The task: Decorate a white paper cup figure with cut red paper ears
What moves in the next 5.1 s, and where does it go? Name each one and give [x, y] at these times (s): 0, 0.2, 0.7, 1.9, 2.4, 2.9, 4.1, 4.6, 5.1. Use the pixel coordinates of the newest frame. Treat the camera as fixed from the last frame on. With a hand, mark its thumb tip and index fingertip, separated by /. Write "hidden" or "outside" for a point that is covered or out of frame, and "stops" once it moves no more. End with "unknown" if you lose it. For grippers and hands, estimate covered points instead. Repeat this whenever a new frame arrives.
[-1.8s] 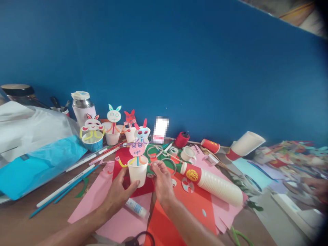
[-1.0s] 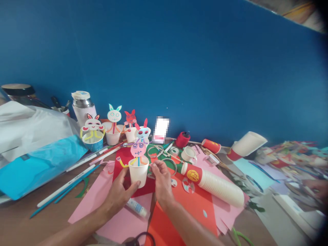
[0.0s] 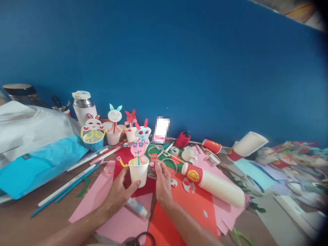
white paper cup figure with pink face: [139, 170] [139, 170] [139, 170] [138, 170] [138, 170] [137, 170] [112, 156] hidden hidden
small red paper ear: [152, 164] [152, 164] [151, 164] [151, 164] [151, 164] [150, 165] [146, 172] stops
left hand: [139, 180]/[135, 166] [138, 180]/[135, 166] [139, 180]/[135, 166] [138, 179]/[135, 166] [138, 179]/[134, 166] [137, 179]/[133, 165] [112, 160]/[111, 153] unknown
right hand: [158, 163]/[153, 164] [160, 162]/[152, 164] [152, 164]/[149, 168] [152, 164]/[149, 165] [152, 164]/[149, 167] [152, 166]/[150, 169] [148, 171]/[147, 175] stops

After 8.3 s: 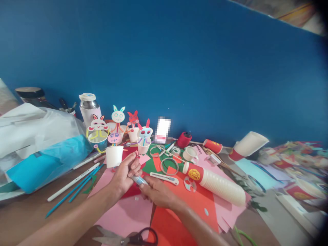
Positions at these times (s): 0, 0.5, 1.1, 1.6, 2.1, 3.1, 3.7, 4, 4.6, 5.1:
white glue stick: [140, 181] [134, 172] [140, 175] [158, 168] [146, 162] [146, 165] [146, 166] [146, 164] [146, 166] [164, 157]
small red paper ear: [138, 154] [128, 146] [136, 154] [147, 164] [143, 163] hidden hidden hidden hidden [146, 165]
translucent glue stick cap: [147, 188] [145, 177] [148, 179] [150, 180] stops
left hand: [138, 155]/[138, 157] [130, 150]/[128, 151] [137, 154]/[136, 155] [144, 164]/[147, 167] [146, 164]/[149, 168] [145, 164]/[148, 167] stops
right hand: [142, 185]/[142, 191] [150, 180]/[150, 180] [143, 180]/[144, 176] [161, 164]/[154, 164] [152, 167]/[151, 162] [151, 171]/[151, 178] [149, 173]/[150, 175] [152, 170]/[152, 179] [149, 172]/[149, 170] [166, 159]/[167, 157]

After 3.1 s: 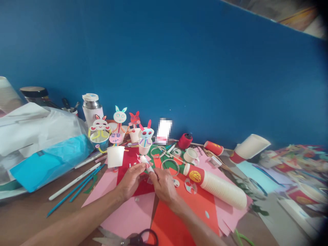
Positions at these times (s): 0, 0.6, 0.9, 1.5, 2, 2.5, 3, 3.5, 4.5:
white glue stick: [147, 165] [147, 167] [147, 165] [148, 166] [165, 158] [154, 170] stops
right hand: [152, 172]/[152, 179] [150, 174]/[151, 176] [153, 171]/[152, 180] [150, 172]/[150, 171] [167, 160]/[168, 158] [156, 174]/[154, 167] stops

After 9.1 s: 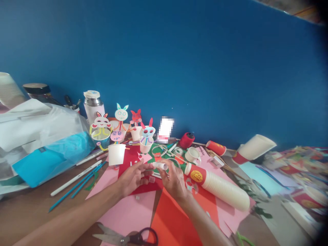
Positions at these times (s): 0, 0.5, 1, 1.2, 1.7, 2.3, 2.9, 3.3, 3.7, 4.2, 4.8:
white glue stick: [159, 165] [159, 165] [158, 165] [163, 158] [150, 166] [148, 161] [147, 161] [147, 161] [148, 161] [148, 162] [145, 161]
right hand: [161, 168]/[160, 162] [161, 168]/[160, 162] [160, 169]/[159, 163] [165, 161]/[165, 156] [154, 175]/[151, 169] [155, 165]/[147, 176] [154, 165]/[150, 176] [156, 164]/[149, 177] [154, 166]/[150, 176] [151, 171]/[153, 173] [157, 171]/[157, 169]

